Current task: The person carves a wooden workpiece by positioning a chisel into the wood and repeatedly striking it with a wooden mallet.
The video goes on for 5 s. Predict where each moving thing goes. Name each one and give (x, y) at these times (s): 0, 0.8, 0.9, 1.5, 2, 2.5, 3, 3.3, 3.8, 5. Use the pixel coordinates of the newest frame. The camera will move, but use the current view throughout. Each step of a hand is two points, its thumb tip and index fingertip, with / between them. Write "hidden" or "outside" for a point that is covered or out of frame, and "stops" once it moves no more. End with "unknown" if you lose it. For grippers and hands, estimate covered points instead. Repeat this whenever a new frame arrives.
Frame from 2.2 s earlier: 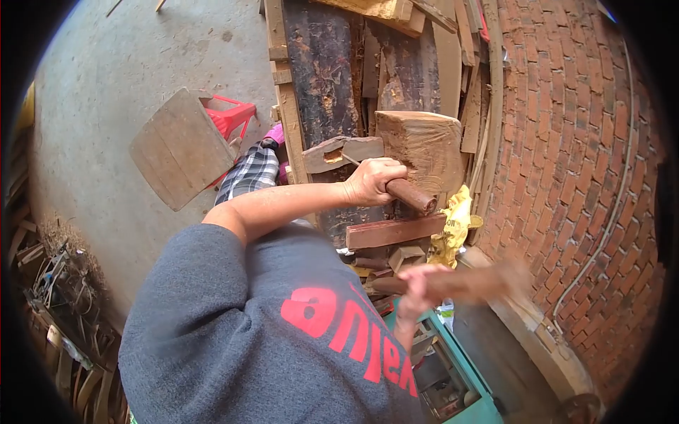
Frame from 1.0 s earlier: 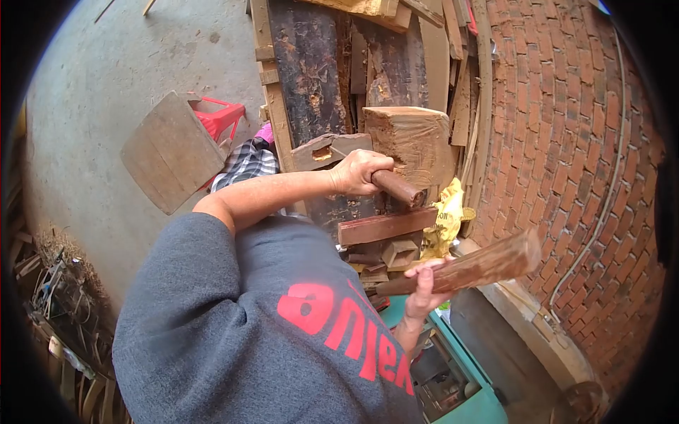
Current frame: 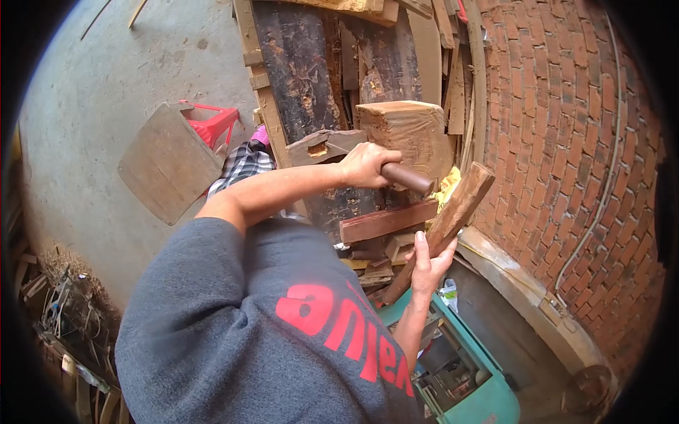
chisel with brown wooden handle: (388, 170) (341, 138) (355, 175) (371, 187) (383, 177) (389, 174) (390, 167) (381, 159) (348, 129) hidden
long wooden club mallet: (446, 225) (422, 230) (423, 231) (420, 248) (468, 289) (425, 237) (464, 253) (428, 230) (419, 232) (414, 227)
left hand: (388, 178)/(389, 166) (368, 150)/(348, 150) (378, 182)/(359, 174) (375, 194)/(375, 181) (389, 184)/(384, 173) (395, 181)/(389, 171) (394, 175)/(389, 163) (393, 169)/(386, 157) (375, 143)/(358, 140) (363, 160)/(360, 152)
right hand: (419, 233)/(441, 224) (395, 246)/(420, 234) (395, 248)/(421, 235) (391, 270)/(414, 252) (423, 279)/(446, 261) (404, 252)/(418, 239) (429, 255)/(450, 241) (399, 242)/(418, 232) (398, 253)/(407, 239) (413, 258)/(434, 238)

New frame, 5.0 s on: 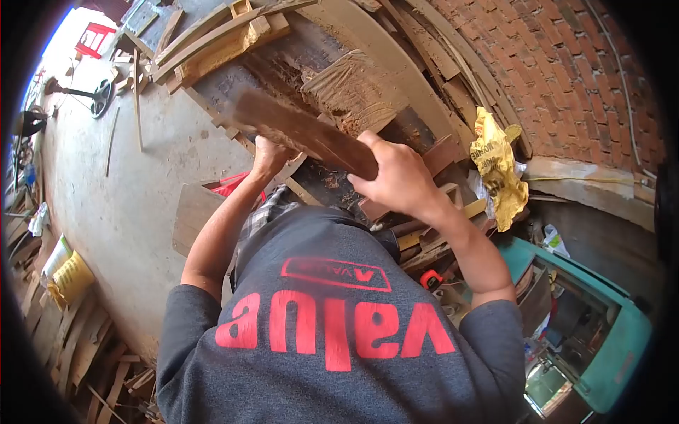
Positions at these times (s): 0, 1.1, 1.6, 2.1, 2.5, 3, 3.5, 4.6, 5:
chisel with brown wooden handle: hidden (302, 118) (290, 115) (292, 118) (292, 119) (296, 119) (305, 124) (284, 160) (268, 197)
long wooden club mallet: (324, 141) (341, 115) (346, 92) (319, 68) (318, 67) (324, 89) (330, 83) (353, 114) (337, 157)
left hand: (299, 130)/(294, 126) (321, 126)/(307, 119) (304, 131)/(296, 121) (303, 130)/(297, 119) (302, 132)/(297, 121) (305, 130)/(299, 117) (307, 138)/(303, 129) (296, 159)/(296, 151) (285, 193)/(284, 181)
right hand: (355, 173)/(362, 140) (362, 150)/(373, 115) (361, 141)/(380, 105) (341, 134)/(352, 85) (339, 129)/(353, 84) (345, 126)/(357, 85) (346, 125)/(365, 90) (361, 159)/(382, 127) (350, 184)/(360, 161)

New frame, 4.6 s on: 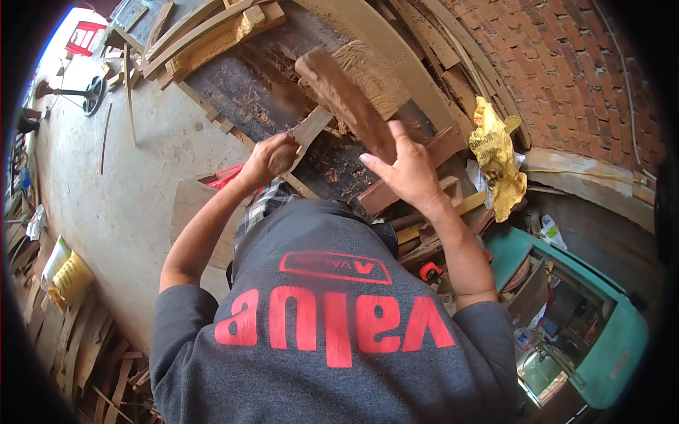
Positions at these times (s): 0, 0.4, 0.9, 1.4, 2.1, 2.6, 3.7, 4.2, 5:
chisel with brown wooden handle: (282, 158) (267, 195) (264, 165) (278, 132) (299, 129) (317, 129) (346, 117) (294, 109) (307, 127)
long wooden club mallet: (355, 111) (337, 152) (342, 142) (371, 123) (396, 115) (441, 131) (401, 147) (393, 142) (366, 146)
wooden workpiece with carved mortise: (306, 134) (306, 134) (306, 134) (306, 134) (306, 134) (306, 134) (306, 134) (286, 139) (268, 136)
left hand: (295, 156)/(295, 148) (285, 191)/(283, 179) (285, 166)/(281, 156) (296, 148)/(292, 138) (299, 146)/(303, 134) (309, 149)/(321, 131) (330, 140)/(342, 122) (307, 129)/(307, 102) (318, 141)/(315, 121)
right hand: (364, 159)/(386, 125) (350, 180)/(361, 156) (351, 178)/(367, 148) (370, 170)/(388, 126) (386, 179)/(412, 132) (397, 190)/(422, 157) (385, 182)/(411, 159) (380, 189)/(401, 165) (362, 187)/(380, 161)

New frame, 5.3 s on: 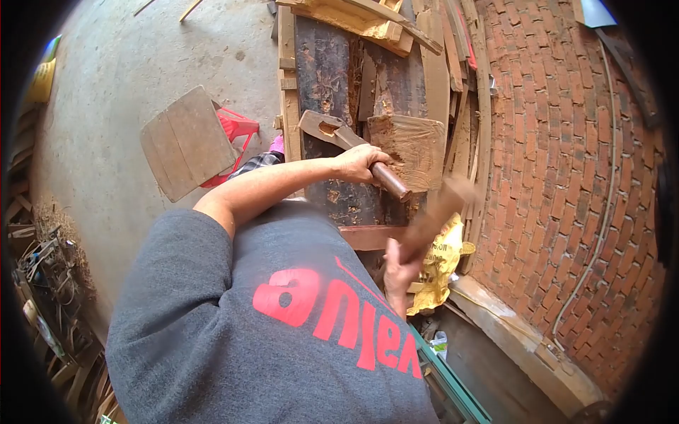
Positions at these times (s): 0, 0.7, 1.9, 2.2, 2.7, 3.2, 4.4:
chisel with brown wooden handle: (378, 170) (379, 162) (373, 151) (376, 161) (373, 155) (377, 150) (374, 140)
long wooden club mallet: (424, 228) (429, 226) (429, 212) (431, 212) (433, 212) (450, 213) (423, 197)
left hand: (374, 183)/(383, 171) (380, 177)/(386, 160) (377, 164)/(379, 151) (380, 171)/(383, 160) (376, 165)/(379, 151) (380, 160)/(383, 145) (384, 149)/(381, 134)
right hand: (395, 245)/(415, 239) (396, 245)/(417, 237) (391, 229)/(409, 222) (396, 230)/(414, 224) (396, 234)/(414, 227) (405, 234)/(426, 224) (399, 231)/(412, 226)

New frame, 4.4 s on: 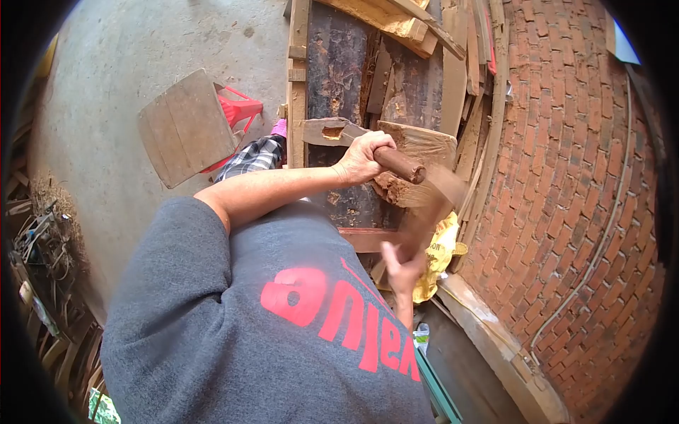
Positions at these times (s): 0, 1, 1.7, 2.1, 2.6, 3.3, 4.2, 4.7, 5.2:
chisel with brown wooden handle: (383, 156) (381, 166) (381, 170) (397, 168) (386, 145) (287, 137) (277, 130) (272, 126) (274, 154)
long wooden club mallet: (424, 219) (467, 278) (458, 258) (470, 243) (434, 228) (407, 194) (266, 143) (287, 105) (281, 97)
wooden workpiece with carved mortise: (339, 132) (339, 132) (339, 132) (339, 132) (339, 132) (339, 132) (339, 132) (320, 142) (305, 148)
left hand: (392, 167)/(392, 151) (386, 177)/(387, 163) (384, 181)/(387, 166) (394, 173)/(400, 165) (394, 163)/(390, 145) (308, 144)/(303, 133) (291, 141)/(291, 121) (295, 138)/(296, 124) (295, 162)/(295, 153)
right hand: (396, 250)/(410, 246) (411, 254)/(426, 250) (399, 255)/(418, 247) (420, 243)/(438, 239) (402, 243)/(422, 234) (393, 224)/(414, 208) (285, 145)/(274, 129) (307, 122)/(300, 93) (307, 129)/(315, 98)

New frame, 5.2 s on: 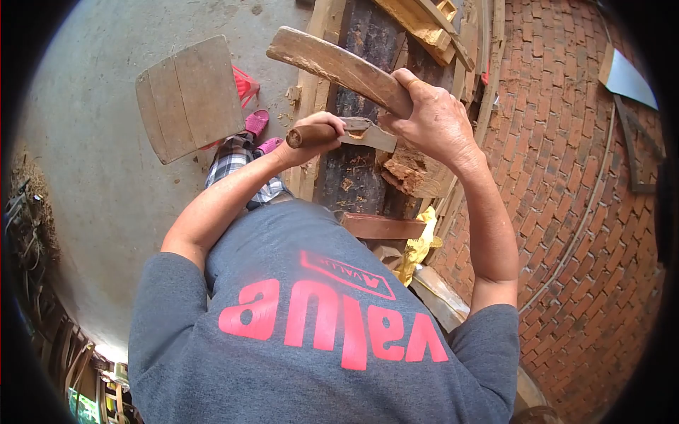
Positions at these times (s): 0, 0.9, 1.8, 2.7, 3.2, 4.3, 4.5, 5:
chisel with brown wooden handle: (318, 134) hidden hidden (320, 116) hidden (396, 191) (387, 191) (398, 171)
long wooden club mallet: (366, 81) (320, 127) (335, 129) (377, 112) (377, 138) (473, 278) (414, 230) (421, 233)
left hand: (339, 145)/(342, 136) (337, 138)/(336, 118) (342, 132)/(339, 115) (342, 126)/(337, 112) (332, 117)/(333, 107) (386, 185)/(402, 181) (381, 187)/(396, 184) (386, 174)/(406, 165)
right hand: (389, 117)/(400, 91) (372, 145)/(364, 116) (386, 154)/(388, 121) (400, 151)/(409, 114) (395, 159)/(395, 122) (429, 271)/(448, 260) (399, 254)/(414, 244) (399, 243)/(410, 239)

